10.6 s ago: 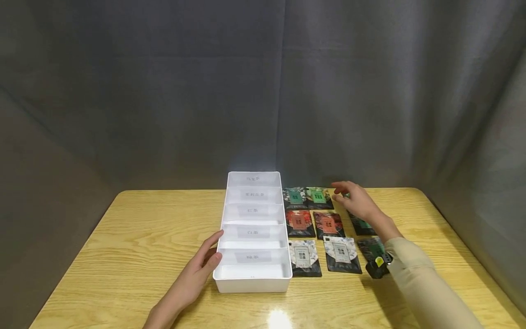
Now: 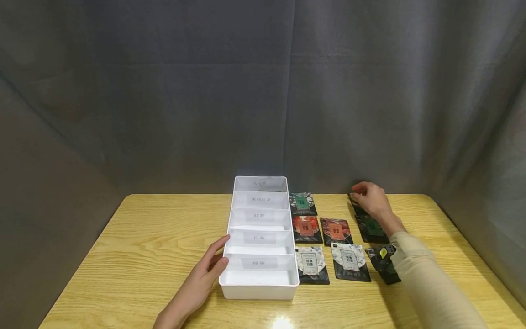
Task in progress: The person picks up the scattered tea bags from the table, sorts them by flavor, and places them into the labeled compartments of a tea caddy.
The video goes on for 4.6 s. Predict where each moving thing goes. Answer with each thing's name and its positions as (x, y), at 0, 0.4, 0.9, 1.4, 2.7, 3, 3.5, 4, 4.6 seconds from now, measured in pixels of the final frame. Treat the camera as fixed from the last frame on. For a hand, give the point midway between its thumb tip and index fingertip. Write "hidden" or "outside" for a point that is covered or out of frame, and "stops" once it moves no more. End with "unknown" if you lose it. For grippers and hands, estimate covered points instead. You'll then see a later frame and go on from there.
light green tea bag: (358, 203) (358, 203) (358, 203) (358, 203) (363, 204) (362, 201) (360, 198) (358, 193) (347, 183)
right hand: (348, 190) (354, 191) (359, 193) (362, 193) (367, 198) (366, 191) (366, 188) (367, 182) (357, 173)

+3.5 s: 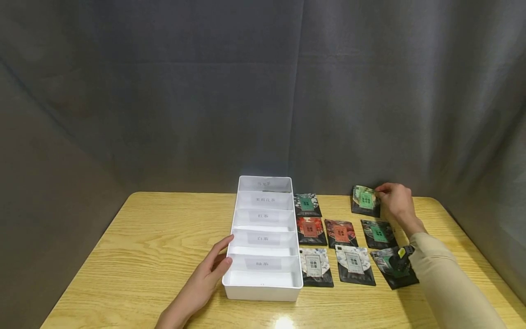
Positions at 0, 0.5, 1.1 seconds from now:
light green tea bag: (366, 200) (364, 194) (352, 184)
right hand: (371, 190) (372, 184) (362, 175)

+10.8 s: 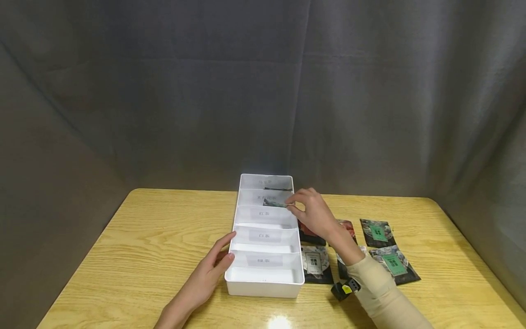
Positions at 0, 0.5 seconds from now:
right hand: (287, 204) (297, 198)

